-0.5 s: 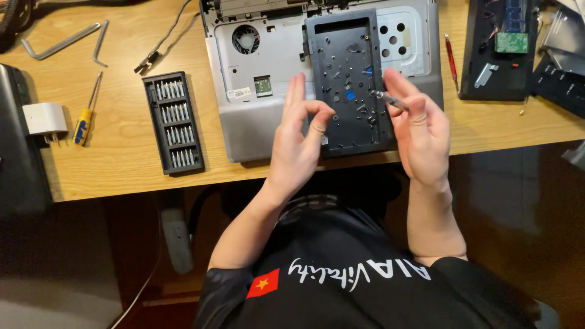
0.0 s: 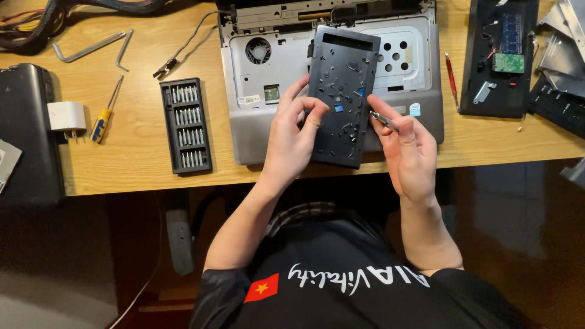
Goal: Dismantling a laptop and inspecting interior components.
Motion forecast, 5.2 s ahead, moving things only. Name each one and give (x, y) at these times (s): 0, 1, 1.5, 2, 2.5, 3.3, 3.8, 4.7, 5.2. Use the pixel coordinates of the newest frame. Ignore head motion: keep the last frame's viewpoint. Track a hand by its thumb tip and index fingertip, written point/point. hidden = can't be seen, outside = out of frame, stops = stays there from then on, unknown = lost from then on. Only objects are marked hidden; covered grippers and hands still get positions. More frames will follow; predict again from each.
black plastic tray of screws: (340, 97) (143, 134) (125, 130) (138, 128) stops
grey metal precision screwdriver: (385, 122) (361, 112) (367, 105) (360, 112) (355, 148) (347, 156) (352, 165) stops
left hand: (322, 110)/(322, 109) (131, 132)/(138, 133) (116, 127)/(115, 130) (133, 131)/(129, 133) (288, 140)/(286, 135) (306, 161)/(306, 155) (312, 172)/(307, 167) (316, 178)/(313, 173) (315, 171)/(311, 164)
right hand: (409, 121)/(386, 130) (382, 114)/(365, 128) (385, 109)/(371, 127) (379, 113)/(364, 126) (368, 151)/(364, 141) (365, 158)/(359, 149) (368, 164)/(364, 157) stops

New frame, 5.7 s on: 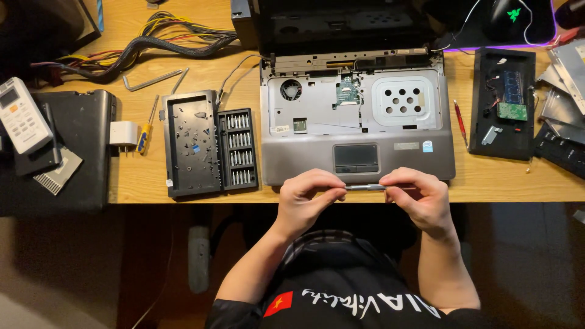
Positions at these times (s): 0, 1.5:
grey metal precision screwdriver: (378, 187) (437, 146)
left hand: (342, 192)/(341, 186) (367, 152)/(373, 138)
right hand: (389, 190)/(385, 183) (452, 148)/(453, 143)

